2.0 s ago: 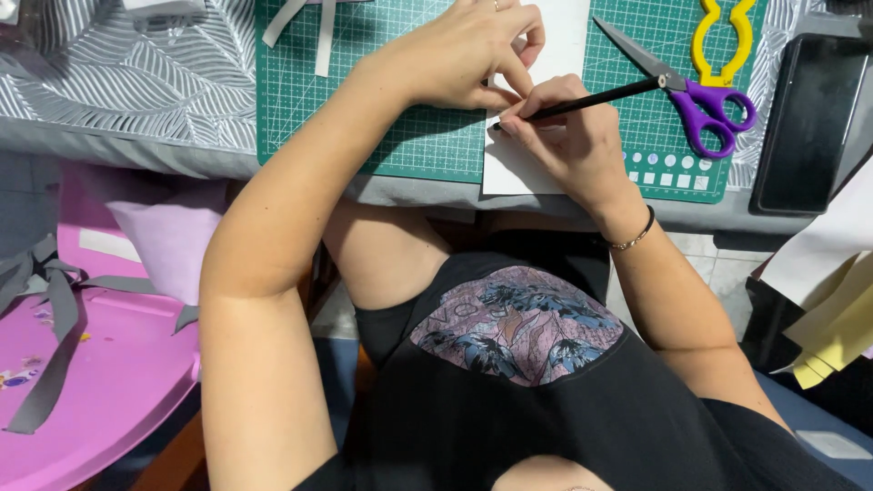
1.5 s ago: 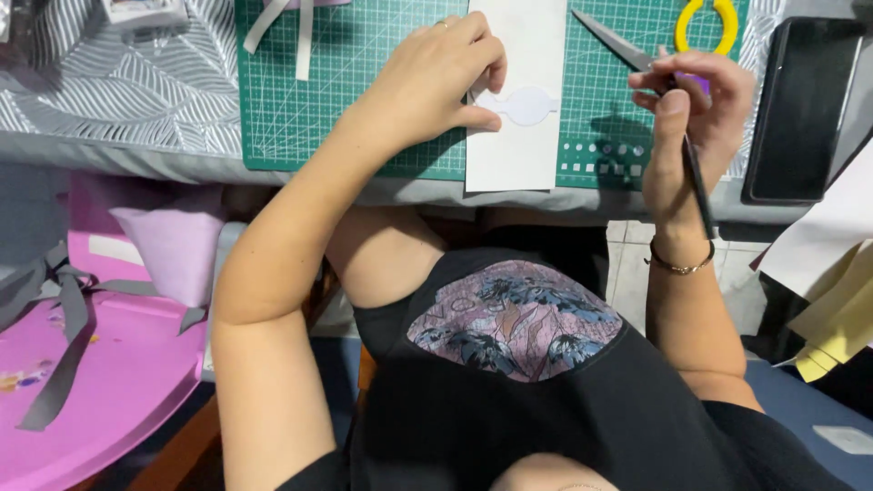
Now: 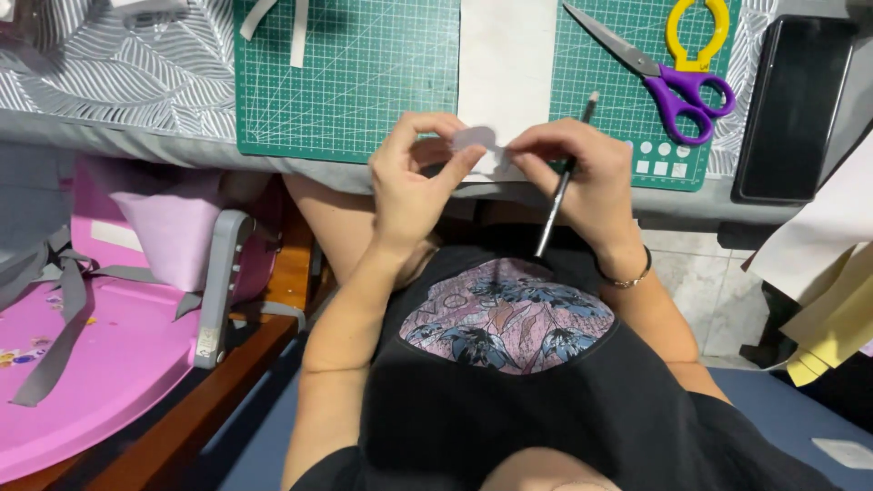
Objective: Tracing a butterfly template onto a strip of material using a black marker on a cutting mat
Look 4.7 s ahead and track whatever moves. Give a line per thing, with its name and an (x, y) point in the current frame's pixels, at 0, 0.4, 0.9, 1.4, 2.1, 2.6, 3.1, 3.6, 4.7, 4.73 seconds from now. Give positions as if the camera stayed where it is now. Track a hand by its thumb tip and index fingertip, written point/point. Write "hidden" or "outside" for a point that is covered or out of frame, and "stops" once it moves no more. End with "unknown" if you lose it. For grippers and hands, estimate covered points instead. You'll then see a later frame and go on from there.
black pencil: (566, 176) (623, 169) (682, 137) (587, 119) (590, 115) (603, 120) (604, 120) (602, 119) (654, 92) (671, 95)
small white butterfly template: (486, 150) (544, 129) (604, 79) (499, 112) (500, 106) (502, 104) (503, 102) (506, 101) (487, 101) (487, 101)
left hand: (474, 137)/(451, 129) (479, 20)/(451, 35) unknown
right hand: (512, 151)/(517, 143) (583, 131)/(578, 128) (637, 87)/(632, 87) (537, 105)/(527, 103) (525, 134)/(535, 94) (538, 121)/(550, 96) (539, 116)/(550, 95) (540, 114)/(550, 95) (660, 84)/(596, 62) (692, 80)/(606, 61)

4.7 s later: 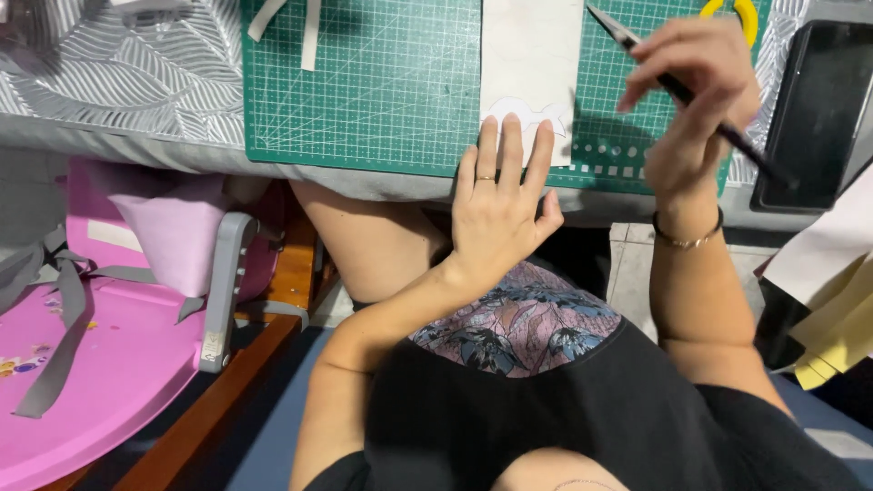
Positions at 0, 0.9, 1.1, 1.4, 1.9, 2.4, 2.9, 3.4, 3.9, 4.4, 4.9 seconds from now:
black pencil: (709, 116) (583, 62) (582, 66) (574, 71) (580, 70) (600, 71) (626, 97) (651, 88) (677, 89) (686, 102) (674, 99)
left hand: (549, 188)/(547, 123) (549, 190)/(537, 147) (549, 189)/(535, 151) (549, 189)/(533, 161) (547, 187)/(534, 160) (547, 187)/(535, 158) (546, 187)/(537, 156) (539, 182)/(547, 127) stops
right hand: (738, 105)/(638, 75) (516, 73)/(541, 71) (514, 75)/(540, 72) (507, 81)/(528, 77) (515, 76)/(536, 76) (536, 71)/(556, 71) (562, 91)/(584, 93) (584, 81)/(607, 82) (610, 75)/(631, 83) (616, 85)/(632, 94) (609, 85)/(630, 94)

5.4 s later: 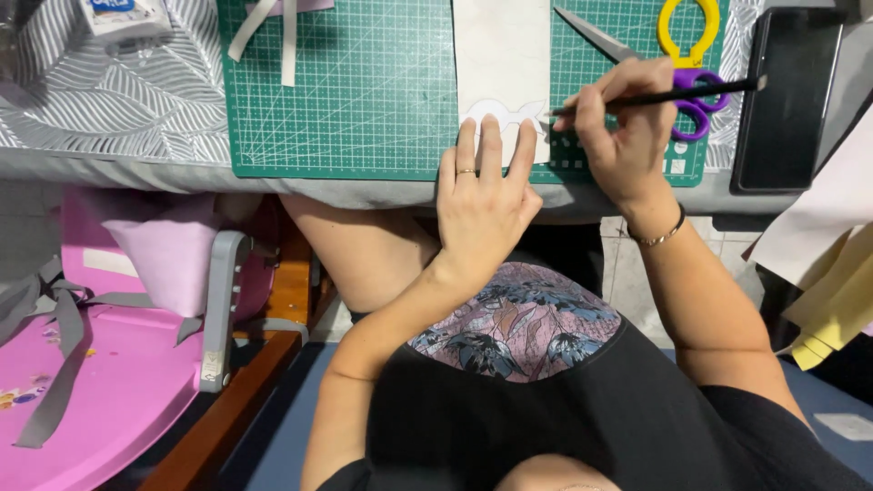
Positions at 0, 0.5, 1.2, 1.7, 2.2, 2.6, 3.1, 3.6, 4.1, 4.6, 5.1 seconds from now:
black pencil: (656, 98) (638, 106) (611, 97) (613, 99) (614, 108) (633, 99) (644, 98) (634, 112) (596, 115) (598, 107) (596, 107)
left hand: (517, 179)/(528, 124) (516, 179)/(529, 123) (514, 181)/(526, 137) (513, 181)/(526, 132) (522, 186)/(516, 118) (519, 184)/(524, 122) (498, 145)/(514, 118) (506, 123)/(516, 121) (499, 126)/(514, 117) stops
right hand: (590, 82)/(606, 92) (578, 96)/(597, 106) (547, 96)/(567, 99) (550, 96)/(570, 98) (549, 106)/(573, 108) (568, 100)/(589, 105) (579, 99)/(602, 105) (563, 105)/(589, 104) (534, 111)/(557, 108) (530, 104)/(549, 102) (532, 102)/(554, 104)

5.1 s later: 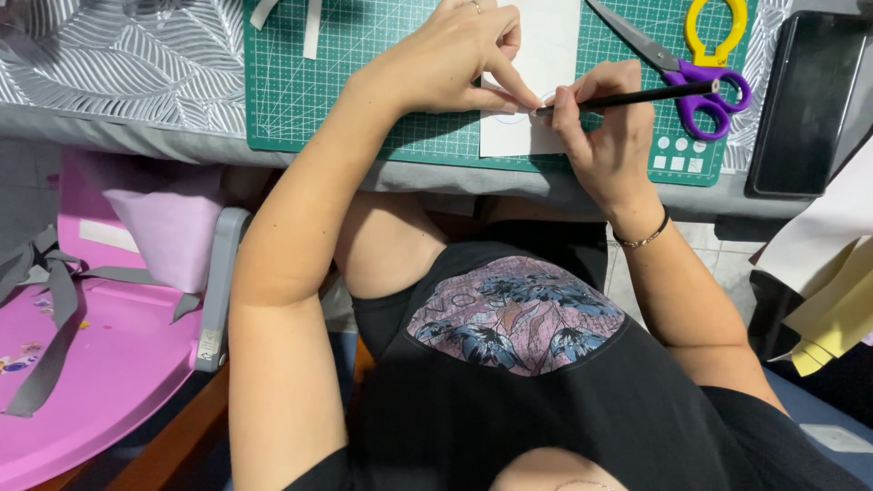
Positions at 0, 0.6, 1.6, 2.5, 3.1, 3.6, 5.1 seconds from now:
black pencil: (626, 98) (578, 113) (740, 133) (619, 145) (625, 141) (623, 134) (613, 125)
small white butterfly template: (524, 110) (524, 110) (531, 104) (529, 142) (527, 138) stops
left hand: (522, 112)/(538, 106) (516, 110)/(525, 107) (513, 124)/(518, 90) (507, 137)/(499, 154) (497, 131)/(480, 153) (493, 130)/(476, 152) (480, 174)/(491, 143)
right hand: (561, 91)/(583, 94) (514, 104)/(536, 109) (688, 100)/(705, 99) (559, 128)/(555, 119) (567, 135)/(568, 127) (565, 123)/(568, 123) (534, 144)/(551, 116)

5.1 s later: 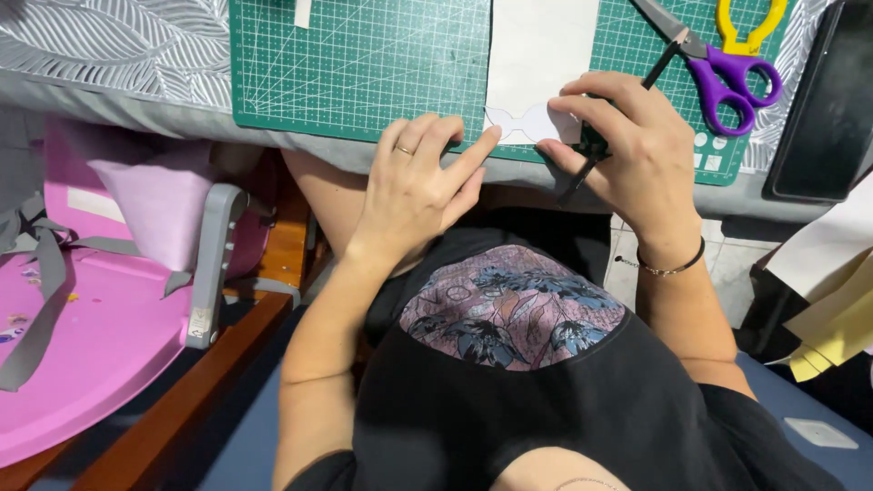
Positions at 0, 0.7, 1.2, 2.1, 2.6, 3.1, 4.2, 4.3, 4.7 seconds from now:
black pencil: (625, 117) (625, 118) (622, 114) (636, 97) (649, 69) (640, 84) (585, 84) (584, 85) (599, 78)
small white butterfly template: (529, 123) (529, 121) (526, 123) (531, 115) (495, 118) stops
left hand: (478, 163)/(491, 130) (468, 163)/(500, 129) (452, 166)/(484, 115) (542, 186)/(537, 127) (540, 187)/(531, 131) (539, 186)/(531, 128) (533, 185)/(516, 165) (533, 184)/(515, 168) (526, 182)/(513, 170)
right hand: (537, 134)/(558, 104) (544, 130)/(566, 109) (547, 127)/(569, 110) (566, 130)/(572, 103) (568, 81)/(606, 69) (561, 87)/(594, 84) (508, 85)/(539, 81) (506, 84)/(538, 80) (515, 85)/(546, 86)

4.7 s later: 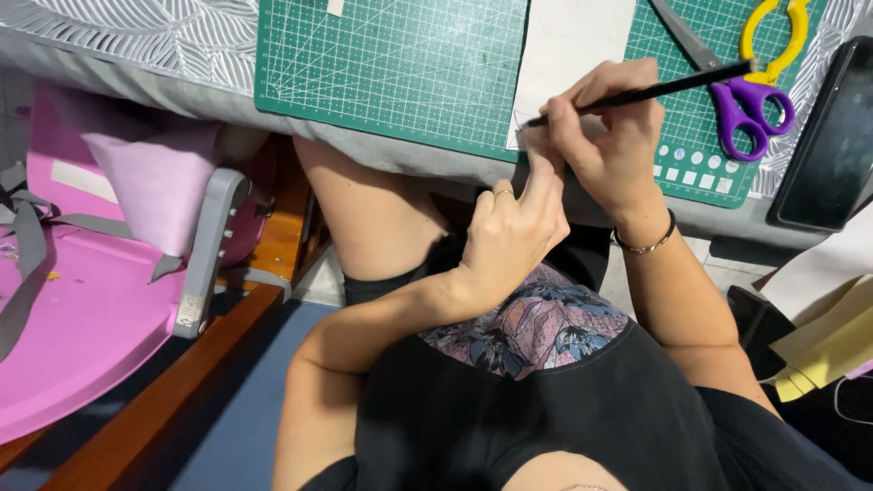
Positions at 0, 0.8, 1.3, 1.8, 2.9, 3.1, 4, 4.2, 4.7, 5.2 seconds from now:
black pencil: (637, 95) (616, 104) (630, 101) (617, 111) (689, 118) (678, 129) (645, 145) (642, 143) (613, 143) (692, 145)
left hand: (548, 192)/(536, 179) (544, 194)/(538, 175) (543, 194)/(536, 182) (543, 197)/(534, 200) (544, 137)/(548, 137) (545, 135)/(547, 133) (544, 136)/(547, 129) (543, 136)/(545, 129) (541, 135)/(539, 131) (520, 141)/(548, 98)
right hand: (552, 95)/(583, 98) (540, 96)/(570, 101) (553, 102)/(580, 107) (538, 115)/(569, 115) (613, 109)/(637, 107) (598, 119)/(633, 125) (572, 127)/(601, 139) (567, 128)/(597, 139) (536, 136)/(563, 147) (663, 109)/(674, 76)

